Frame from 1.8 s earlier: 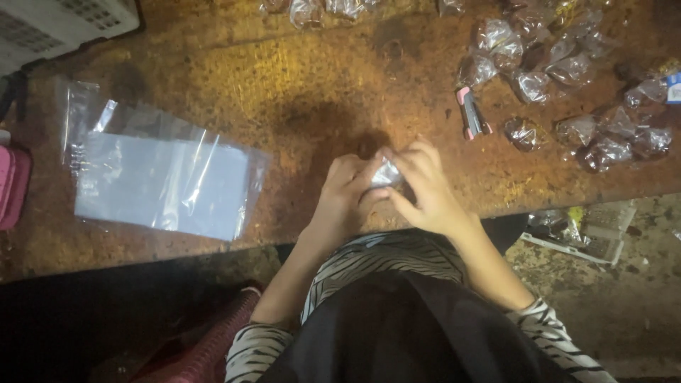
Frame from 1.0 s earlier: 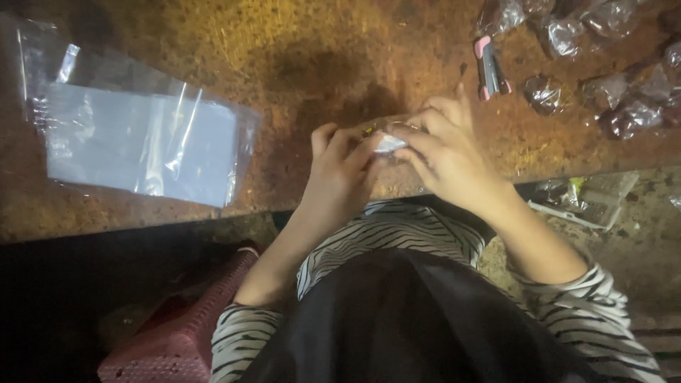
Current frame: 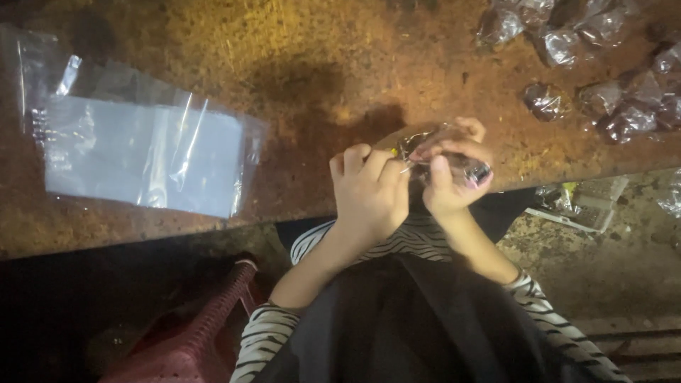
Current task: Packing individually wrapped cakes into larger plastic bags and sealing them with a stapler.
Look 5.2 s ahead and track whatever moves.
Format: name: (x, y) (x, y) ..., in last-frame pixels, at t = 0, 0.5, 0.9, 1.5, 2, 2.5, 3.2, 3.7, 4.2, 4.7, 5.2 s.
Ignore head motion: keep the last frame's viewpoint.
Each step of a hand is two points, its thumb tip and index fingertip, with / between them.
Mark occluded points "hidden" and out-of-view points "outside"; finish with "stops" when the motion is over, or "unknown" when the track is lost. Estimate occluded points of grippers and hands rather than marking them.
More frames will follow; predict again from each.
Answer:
clear plastic bag filled with cakes: (415, 151) (406, 144) (386, 135) (419, 167) hidden hidden hidden hidden hidden hidden hidden
pink stapler: (460, 170) (441, 158) (491, 116) (487, 108) stops
large clear plastic bag: hidden hidden hidden hidden (169, 145) (174, 131) (208, 126) (247, 137) (248, 143) (323, 125) (332, 144)
wrapped cake with yellow label: hidden hidden hidden hidden hidden hidden hidden outside outside (418, 106) (396, 166)
left hand: (408, 168)/(401, 174) (390, 171)/(382, 171) (398, 168)/(345, 147) (375, 168)/(334, 148) (257, 162)/(232, 152) (226, 171)/(219, 159) (286, 159)/(273, 173) (301, 148)/(295, 160) (299, 154)/(294, 153) (381, 139)/(371, 146) (370, 174)/(369, 145)
right hand: (438, 158)/(445, 149) (442, 173)/(433, 148) (536, 94)/(515, 75) (412, 176)/(430, 145) outside outside outside outside outside (398, 114)/(407, 93) (403, 155)/(392, 161)

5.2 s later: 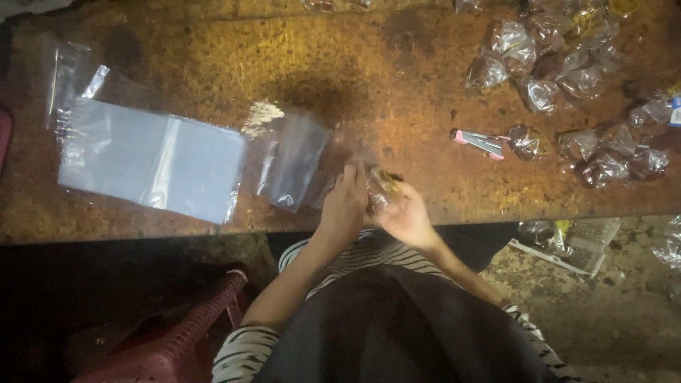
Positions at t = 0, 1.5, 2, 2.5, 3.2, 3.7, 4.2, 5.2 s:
large clear plastic bag: (325, 160) (338, 106) (344, 115) (347, 122) (347, 123) (343, 118) (338, 118) (375, 132)
wrapped cake with yellow label: (383, 186) (360, 134) (363, 130) (357, 129) (352, 137) (350, 136) (354, 116) (354, 116)
wrapped cake with yellow label: hidden hidden outside (434, 52) (410, 165) (389, 146) (365, 135) (381, 95)
left hand: (358, 191)/(358, 164) (406, 183)/(361, 125) (404, 174)/(383, 126) (384, 177)/(387, 136) (395, 156)/(403, 139) (405, 163)/(412, 141) (417, 180)/(423, 157) (399, 106)/(385, 79)
right hand: (390, 176)/(379, 181) outside outside (435, 68)/(463, 27) (415, 161)/(411, 137) (392, 147)/(408, 145) (379, 140)/(386, 139) (386, 144)/(379, 121)

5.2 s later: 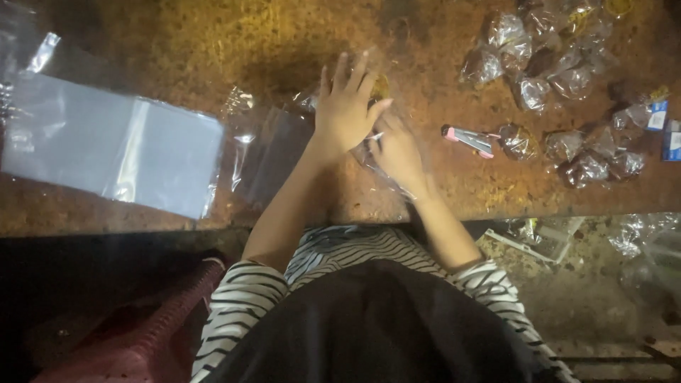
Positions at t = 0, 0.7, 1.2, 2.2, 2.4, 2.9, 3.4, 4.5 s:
large clear plastic bag: (364, 126) (362, 107) (377, 97) (370, 111) (373, 112) (363, 103) (366, 108) (382, 119)
wrapped cake with yellow label: (372, 87) (359, 61) (352, 59) stops
wrapped cake with yellow label: hidden hidden hidden (462, 43) (464, 64) (426, 152) (429, 182) (427, 187)
wrapped cake with yellow label: hidden hidden hidden hidden hidden hidden (457, 179) (482, 163)
left hand: (390, 100)/(376, 69) (370, 72)/(368, 39) (442, 178)/(460, 139) (408, 183)/(421, 169) (420, 168)/(414, 171) (411, 161)/(418, 140) (409, 179)/(421, 154) (431, 186)/(432, 178)
right hand: (374, 139)/(369, 114) (361, 136)/(345, 118) unknown

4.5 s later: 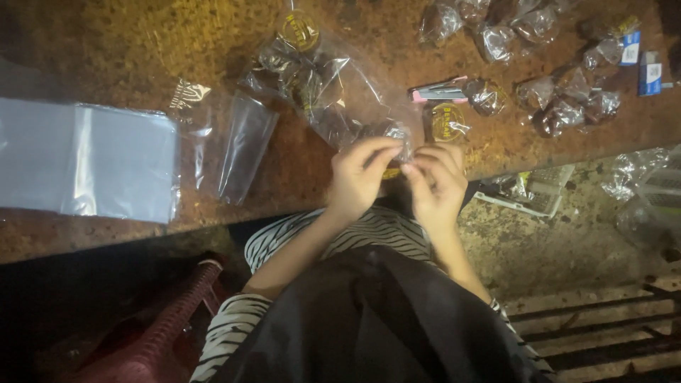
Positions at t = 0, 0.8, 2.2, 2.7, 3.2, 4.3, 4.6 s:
pink stapler: (438, 93) (438, 93) (430, 160) (417, 156) (474, 46) (465, 55) (465, 55)
wrapped cake with yellow label: (392, 154) (375, 176) (384, 151) (376, 163) (375, 171) (433, 161) (374, 116)
wrapped cake with yellow label: (446, 121) (446, 121) (446, 121) (446, 121) (446, 121) (443, 157) hidden
left hand: (396, 153)/(395, 145) (382, 183)/(376, 171) (383, 154)/(382, 149) (374, 170)/(371, 163) (356, 161)/(363, 147) (395, 143)/(403, 127) (391, 160)/(402, 142)
right hand: (400, 165)/(407, 164) (378, 189)/(380, 176) (412, 147)/(412, 145) (388, 141)/(397, 144) (471, 52)/(484, 42) (440, 170)/(426, 141) (377, 126)/(404, 109)

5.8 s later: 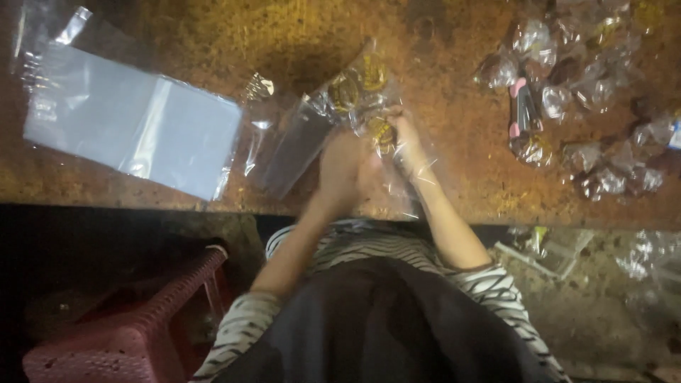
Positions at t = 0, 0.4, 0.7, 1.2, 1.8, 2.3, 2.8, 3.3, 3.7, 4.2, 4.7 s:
large clear plastic bag: (367, 126) (385, 127) (390, 122) (380, 100) (376, 79) (380, 83) (386, 81) (384, 88) (367, 93) stops
wrapped cake with yellow label: (380, 131) (377, 116) (379, 119) (363, 84) stops
wrapped cake with yellow label: (531, 149) (531, 149) (531, 149) (531, 149) (557, 155) (563, 103) (606, 63) hidden hidden hidden hidden
wrapped cake with yellow label: hidden hidden hidden hidden hidden hidden hidden (545, 67) (531, 79) (421, 166) (392, 109)
left hand: (384, 158)/(371, 145) (383, 115)/(378, 92) (387, 115)/(393, 86) (382, 109)/(388, 63) (410, 163)/(446, 154) (393, 155)/(408, 146) (399, 157)/(420, 143) (410, 161)/(403, 167) (409, 154)/(415, 132) (410, 166)/(421, 145) (419, 177)/(436, 166)
right hand: (388, 115)/(384, 109) (390, 106)/(397, 109) (399, 143)/(395, 148) (444, 162)/(425, 148) (522, 178)/(539, 149) (552, 118)/(550, 94) (572, 81)/(590, 65) (544, 60)/(556, 39) (512, 92)/(528, 73) (421, 155)/(419, 155) (383, 105)/(403, 94)

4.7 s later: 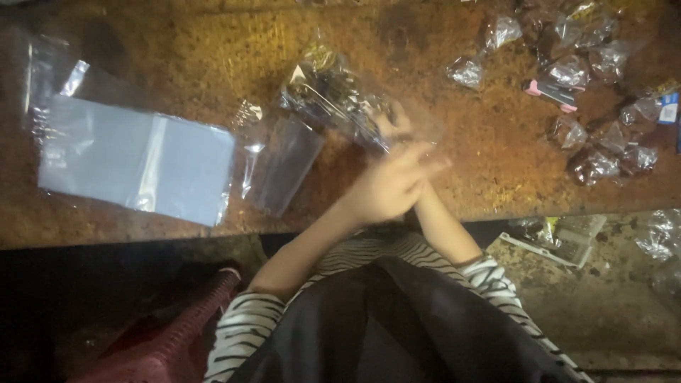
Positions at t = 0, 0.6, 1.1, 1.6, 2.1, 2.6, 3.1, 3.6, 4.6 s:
large clear plastic bag: (351, 104) (332, 104) (337, 111) (348, 106) (352, 108) (351, 104) (349, 103) (349, 99) (352, 105)
wrapped cake with yellow label: (380, 115) (356, 125) (348, 108) (365, 112) (382, 118) (370, 98) (373, 102) (368, 91) (368, 91)
wrapped cake with yellow label: hidden hidden hidden hidden hidden hidden hidden outside (406, 39)
left hand: (410, 177)/(425, 165) (346, 109)/(349, 82) (336, 124)/(349, 92) (406, 167)/(391, 110) (398, 145)/(392, 90) (388, 135)/(377, 78) (390, 143)/(378, 79) (413, 168)/(431, 158) (401, 151)/(407, 133)
right hand: (370, 112)/(389, 99) (365, 104)/(373, 99) (348, 119)/(347, 107) (391, 107)/(396, 116) (382, 146)/(386, 145) (375, 129)/(378, 134) (435, 131)/(415, 131) outside (406, 31)/outside

